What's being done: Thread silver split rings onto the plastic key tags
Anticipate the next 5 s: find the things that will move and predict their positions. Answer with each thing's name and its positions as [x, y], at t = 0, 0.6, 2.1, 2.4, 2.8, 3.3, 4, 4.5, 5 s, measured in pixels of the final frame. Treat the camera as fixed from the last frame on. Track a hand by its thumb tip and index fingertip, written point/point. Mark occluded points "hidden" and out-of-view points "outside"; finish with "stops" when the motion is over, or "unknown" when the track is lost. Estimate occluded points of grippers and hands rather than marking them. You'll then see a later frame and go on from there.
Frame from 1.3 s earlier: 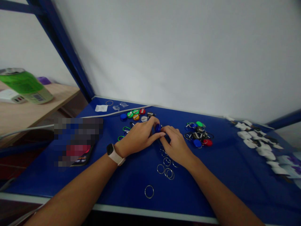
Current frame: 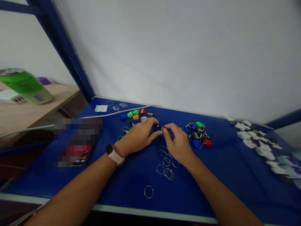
blue round key tag with ring and clip: [158, 128] [166, 128] [159, 133] [161, 133] [164, 133] [159, 131] [197, 112] hidden hidden
left hand: [162, 132]/[159, 125] [158, 134]/[160, 129] [165, 140]/[167, 120] [166, 142]/[169, 123] [167, 142]/[168, 131] [164, 136]/[160, 130] [149, 123]/[153, 119] [128, 115]/[133, 110] [142, 122]/[147, 116]
right hand: [164, 130]/[162, 131] [168, 125]/[166, 128] [164, 132]/[160, 131] [167, 130]/[163, 129] [171, 125]/[168, 126] [169, 129]/[165, 128] [199, 111]/[196, 114] [196, 122]/[196, 122] [181, 126]/[175, 120]

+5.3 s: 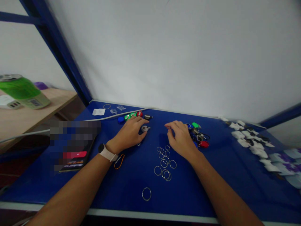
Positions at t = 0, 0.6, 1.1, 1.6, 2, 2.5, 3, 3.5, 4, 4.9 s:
whitish-grey round key tag: [144, 128] [147, 132] [152, 132] [154, 136] [155, 137] [158, 140] [155, 139] [150, 128] [135, 115] [144, 124]
small silver split ring: hidden [160, 150] [158, 137] [158, 136] [158, 135] [159, 135] [156, 136] hidden hidden hidden
silver carabiner clip: [139, 144] [139, 144] [139, 144] [139, 144] [139, 144] [139, 144] [139, 144] [139, 144] [139, 144] [140, 151]
left hand: [147, 131]/[150, 123] [149, 134]/[154, 128] [154, 137]/[159, 128] [158, 139]/[164, 131] [159, 140]/[164, 132] [161, 143]/[167, 133] [160, 141]/[159, 138] [153, 125]/[153, 127] [137, 110]/[136, 111] [149, 119]/[147, 122]
right hand: [170, 130]/[164, 128] [159, 150]/[160, 149] [160, 137]/[161, 139] [161, 136]/[162, 137] [161, 135]/[161, 137] [162, 133]/[163, 135] [160, 135]/[159, 136] [159, 134]/[156, 130] [141, 158]/[135, 150] [144, 151]/[146, 152]

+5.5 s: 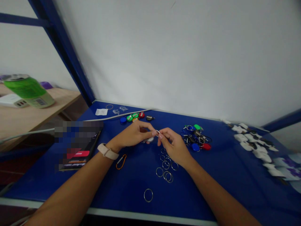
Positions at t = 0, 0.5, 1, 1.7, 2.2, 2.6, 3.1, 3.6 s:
whitish-grey round key tag: [150, 139] [151, 139] [153, 140] [158, 140] [158, 140] [158, 140] [158, 138] [155, 136]
left hand: [159, 134]/[157, 138] [159, 134]/[158, 137] [160, 135]/[159, 135] [162, 137]/[162, 137] [160, 134]/[161, 135] [160, 135]/[162, 136] [159, 133]/[163, 134] [155, 130]/[160, 132]
right hand: [159, 134]/[158, 137] [158, 138]/[158, 139] [159, 137]/[161, 140] [162, 135]/[164, 141] stops

